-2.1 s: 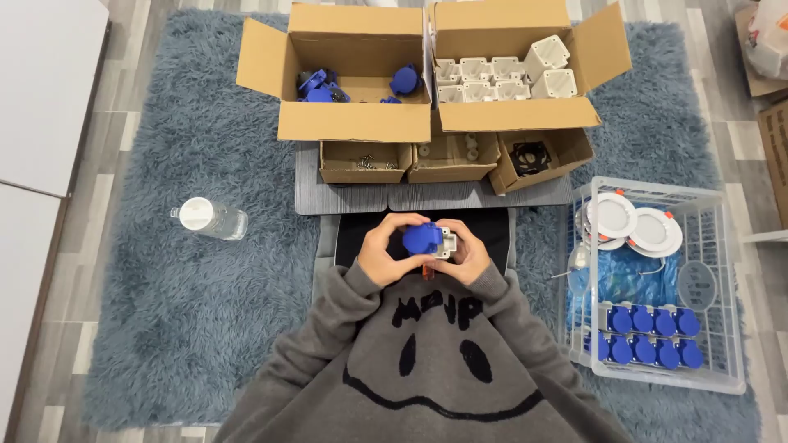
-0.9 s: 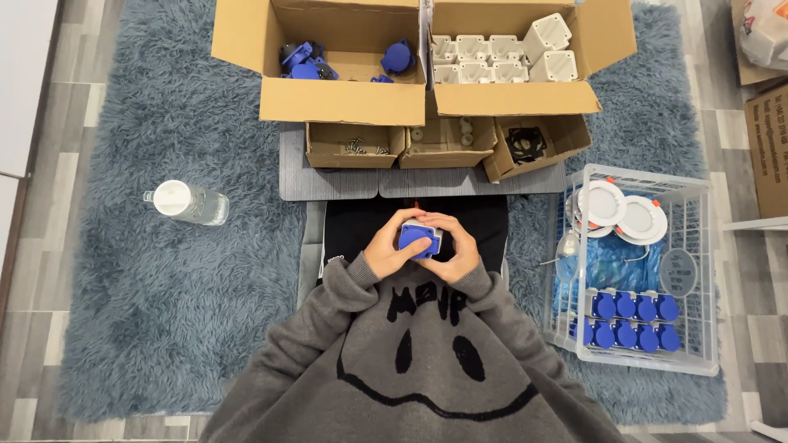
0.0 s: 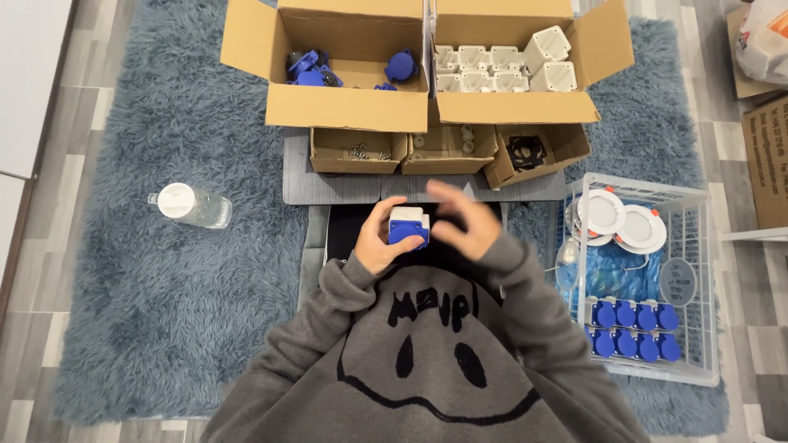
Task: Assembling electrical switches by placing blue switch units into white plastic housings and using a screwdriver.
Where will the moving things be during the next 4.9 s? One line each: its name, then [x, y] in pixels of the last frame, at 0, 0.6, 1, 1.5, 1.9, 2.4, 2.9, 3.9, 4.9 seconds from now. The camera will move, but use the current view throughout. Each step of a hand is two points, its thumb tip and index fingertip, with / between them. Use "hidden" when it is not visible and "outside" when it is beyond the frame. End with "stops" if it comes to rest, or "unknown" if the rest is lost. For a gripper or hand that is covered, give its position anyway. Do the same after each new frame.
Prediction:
blue switch unit: [408, 234] [405, 229] [405, 228] [402, 225] [391, 222] [392, 223] [392, 223] [432, 247] [424, 193]
white plastic housing: [409, 217] [407, 213] [409, 213] [406, 210] [409, 215] [408, 217] [408, 218] [429, 224] [411, 201]
small whitish plug: hidden hidden hidden hidden [452, 159] [421, 223] [418, 223] hidden hidden
left hand: [423, 241]/[405, 199] [420, 234]/[406, 203] [422, 235]/[408, 203] [418, 230]/[404, 200] [408, 219]/[401, 198] [406, 215]/[404, 200] [409, 218]/[406, 201] [452, 251]/[449, 220] [433, 215]/[419, 177]
right hand: [431, 227]/[429, 184] [419, 137]/[435, 139] [420, 147]/[436, 143] [424, 155]/[436, 131] [449, 168]/[446, 152] [421, 236]/[420, 227] [423, 230]/[420, 220] [445, 212]/[428, 217] [419, 242]/[407, 233]

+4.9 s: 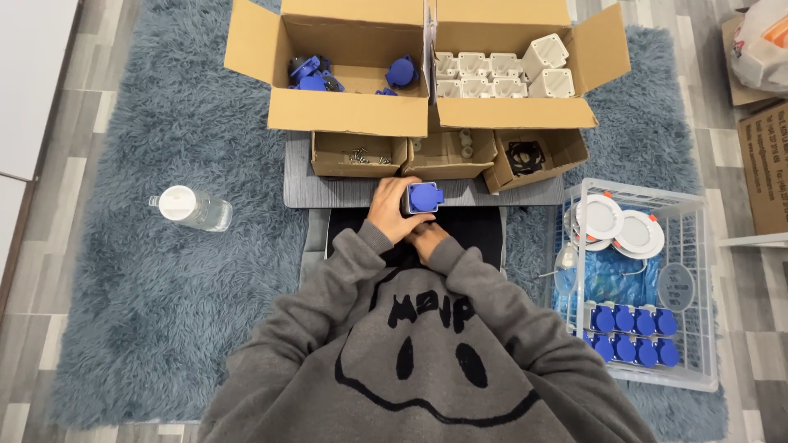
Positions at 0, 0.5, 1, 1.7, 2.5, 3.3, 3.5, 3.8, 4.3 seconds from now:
orange-handled screwdriver: hidden hidden [467, 246] [410, 150] [468, 152] [474, 152] [474, 154] [477, 153] [481, 151]
left hand: [434, 218]/[421, 180] [437, 214]/[417, 174] [436, 208]/[418, 175] [434, 207]/[411, 175] [386, 151]/[381, 137] [375, 147]/[378, 146] [377, 149]/[379, 145] [378, 146]/[379, 144] [382, 148]/[385, 148]
right hand: [418, 246]/[407, 237] [417, 243]/[406, 227] [459, 257]/[460, 234] [406, 157]/[423, 140] [488, 150]/[517, 142] [504, 150]/[531, 143] [503, 150]/[530, 142] [506, 150]/[533, 144] [507, 150]/[536, 144]

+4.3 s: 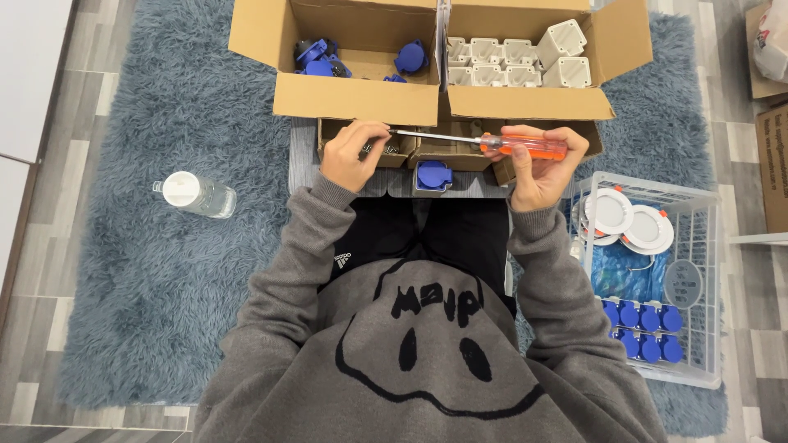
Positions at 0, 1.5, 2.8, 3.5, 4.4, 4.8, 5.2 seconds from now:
orange-handled screwdriver: [489, 143] [502, 165] [482, 122] [469, 121] [471, 127] stops
small dark screw: [392, 130] [404, 165] [445, 168] stops
left hand: [386, 136]/[389, 137] [400, 164]/[399, 168] [442, 196]/[438, 176] stops
right hand: [516, 142]/[547, 136] [529, 169]/[569, 141] [488, 102]/[511, 54] [462, 107]/[479, 59] [450, 109]/[479, 62] [476, 134]/[476, 72] [449, 113]/[477, 68]

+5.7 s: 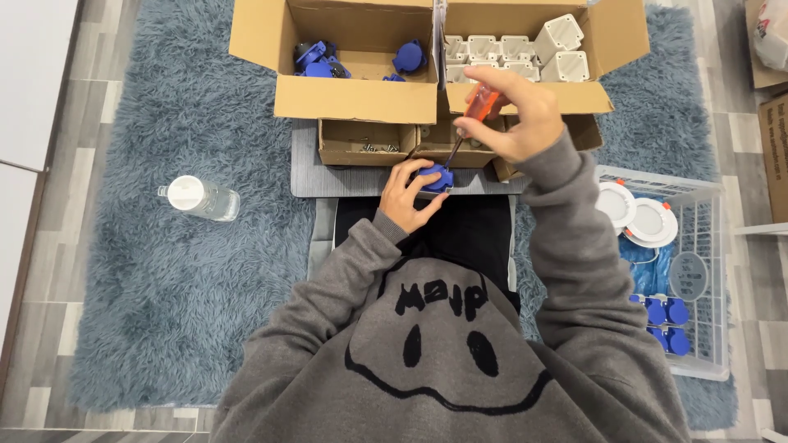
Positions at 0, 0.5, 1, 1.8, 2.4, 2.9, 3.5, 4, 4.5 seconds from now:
orange-handled screwdriver: [465, 127] [471, 127] [468, 128] [470, 130] [468, 135] [470, 140] [561, 191] [730, 286] [658, 239]
left hand: [444, 193]/[437, 174] [443, 193]/[438, 174] [444, 194]/[438, 175] [444, 194]/[438, 174] [443, 193]/[437, 175] [443, 193]/[437, 174] [423, 195]/[410, 194] [121, 248]/[131, 265] [277, 202]/[279, 221]
right hand: [459, 123]/[468, 71] [488, 128]/[474, 66] [452, 113]/[474, 70] [456, 115]/[478, 67] [466, 133]/[473, 81] [461, 122]/[483, 81] [585, 176]/[647, 148] [770, 280]/outside [692, 239]/[748, 228]

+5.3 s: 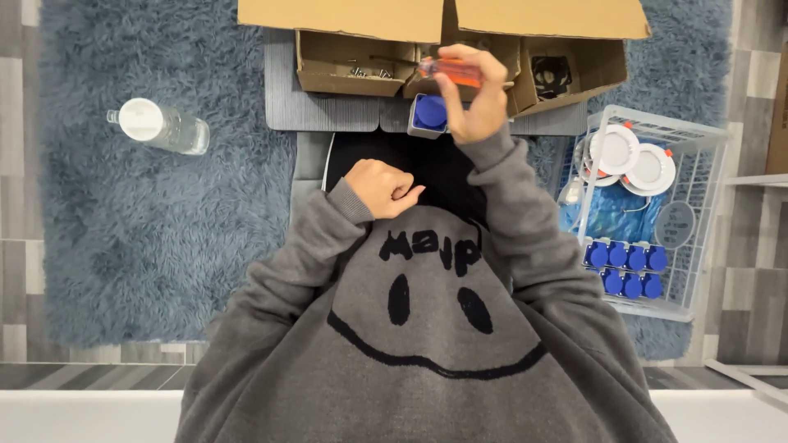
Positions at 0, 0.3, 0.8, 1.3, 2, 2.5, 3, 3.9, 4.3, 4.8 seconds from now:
orange-handled screwdriver: [431, 68] [428, 70] [450, 71] [478, 85] [482, 91] [495, 91] [493, 112] [500, 123] [510, 121] [532, 88]
small dark screw: hidden hidden hidden [354, 51] [359, 63] [377, 51] [372, 82] [380, 119] [391, 132] [447, 124]
left hand: [418, 187]/[384, 197] [418, 183]/[386, 192] [389, 134]/[383, 127] [353, 73]/[342, 34] [359, 65]/[360, 51] [349, 29]/[350, 21] [364, 82]/[371, 79] [374, 125]/[374, 117] [385, 141]/[384, 129] [421, 143]/[419, 104]
right hand: [434, 72]/[464, 57] [429, 72]/[458, 54] [465, 74]/[500, 56] [505, 88]/[541, 80] [514, 94]/[549, 87] [529, 98]/[564, 93] [532, 120]/[566, 109] [542, 128]/[581, 107] [537, 130]/[596, 85] [559, 71]/[628, 22]

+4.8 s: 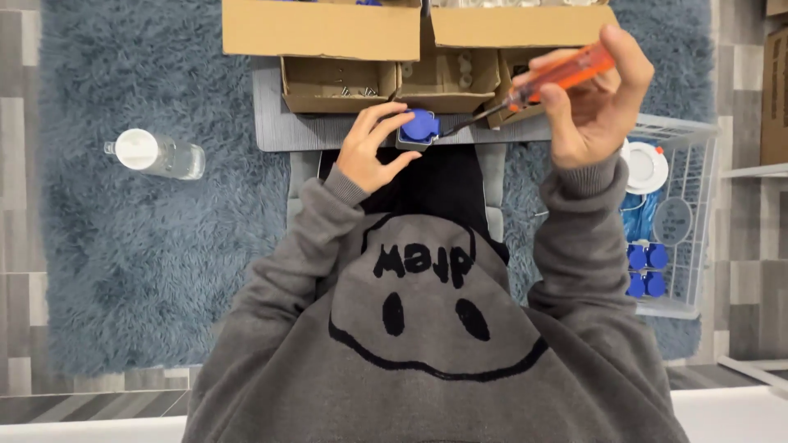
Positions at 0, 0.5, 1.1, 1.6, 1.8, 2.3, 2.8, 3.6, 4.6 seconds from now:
blue switch unit: [420, 126] [425, 119] [420, 116] [419, 110] stops
orange-handled screwdriver: [520, 98] [489, 93] [473, 83] [467, 81] [466, 77] [463, 87] [464, 85] [463, 86] [459, 96]
left hand: [416, 153]/[412, 115] [438, 142]/[434, 112] [432, 134]/[429, 108] stops
right hand: [546, 81]/[609, 33] [510, 84]/[545, 32] [449, 63]/[493, 5] [473, 81]/[484, 1] [448, 55]/outside [476, 77]/[464, 13] [432, 68]/[464, 7] [431, 67]/[460, 7] [456, 93]/[437, 31]

